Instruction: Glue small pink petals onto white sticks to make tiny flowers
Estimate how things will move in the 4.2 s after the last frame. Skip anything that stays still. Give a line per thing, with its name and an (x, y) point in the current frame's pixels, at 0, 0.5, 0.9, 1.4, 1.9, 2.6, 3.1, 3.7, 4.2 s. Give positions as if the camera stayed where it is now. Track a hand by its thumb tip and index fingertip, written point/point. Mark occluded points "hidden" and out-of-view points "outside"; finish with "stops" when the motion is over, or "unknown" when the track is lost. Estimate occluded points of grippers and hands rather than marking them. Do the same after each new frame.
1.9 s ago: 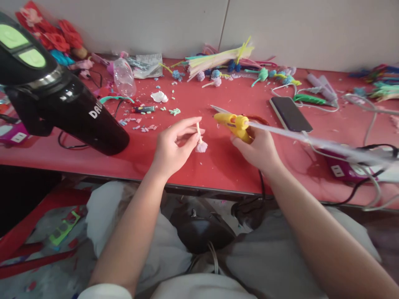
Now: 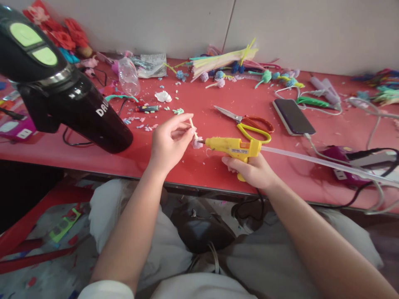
white stick with pink flower: (196, 137) (175, 123) (172, 124) (181, 127) (196, 135) (209, 144) (210, 143) (211, 145) (212, 147)
yellow hot glue gun: (238, 149) (241, 126) (236, 126) stops
small pink petal: hidden hidden hidden (195, 141) (220, 147) (222, 151) (223, 151) (220, 149) (218, 149)
left hand: (194, 130)/(194, 117) (174, 117)/(170, 103) (169, 117)/(166, 102) (179, 120)/(176, 106) (194, 127)/(194, 115) (208, 136)/(209, 124) (209, 137)/(210, 125) (210, 139)/(212, 126) (213, 141)/(215, 128)
right hand: (222, 160)/(220, 157) (229, 140)/(233, 136) (236, 148)/(256, 149) (197, 145)/(198, 146) (223, 151)/(217, 149) (226, 152)/(220, 153) (225, 151)/(223, 152) (224, 151)/(225, 155) (225, 152)/(222, 156)

